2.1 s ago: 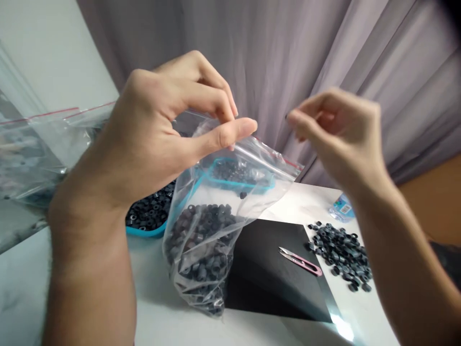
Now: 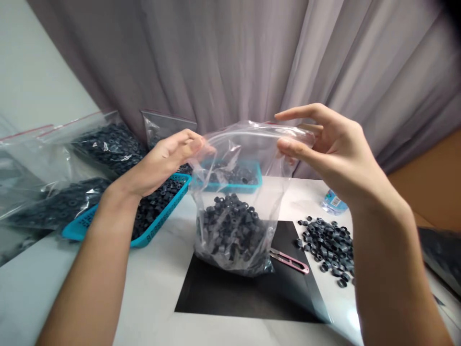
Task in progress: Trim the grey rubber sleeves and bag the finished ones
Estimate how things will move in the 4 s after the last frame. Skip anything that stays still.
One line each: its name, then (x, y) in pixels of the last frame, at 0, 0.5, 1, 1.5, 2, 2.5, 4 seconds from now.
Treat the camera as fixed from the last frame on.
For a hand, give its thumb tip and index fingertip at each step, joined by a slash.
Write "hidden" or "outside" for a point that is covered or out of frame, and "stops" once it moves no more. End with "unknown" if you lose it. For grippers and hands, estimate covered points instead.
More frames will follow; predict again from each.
clear zip bag partly filled with grey rubber sleeves: (238, 202) (241, 196) (246, 193) (294, 169) (306, 126) (288, 149) (297, 155)
left hand: (205, 141)/(212, 149) (211, 139)/(207, 126) (229, 219)/(242, 196) (280, 153)/(274, 161) (294, 118)/(292, 128) (284, 142)/(280, 141) (245, 240)/(245, 235)
right hand: (279, 145)/(276, 121) (295, 138)/(292, 127) (303, 134)/(303, 125) outside/(428, 62) outside outside/(451, 114) (250, 214)/(250, 203)

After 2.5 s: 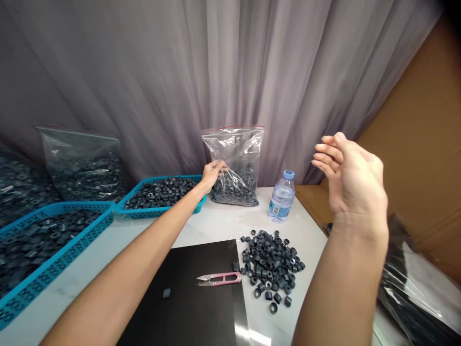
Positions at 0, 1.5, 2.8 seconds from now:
clear zip bag partly filled with grey rubber sleeves: (235, 168) (232, 177) (232, 177)
small grey rubber sleeve: (166, 293) (156, 296) (132, 294)
left hand: (227, 161)/(226, 161) (154, 303)/(158, 294) (122, 299)/(140, 288)
right hand: (336, 132)/(327, 140) (153, 268)/(164, 248) (120, 294)/(126, 283)

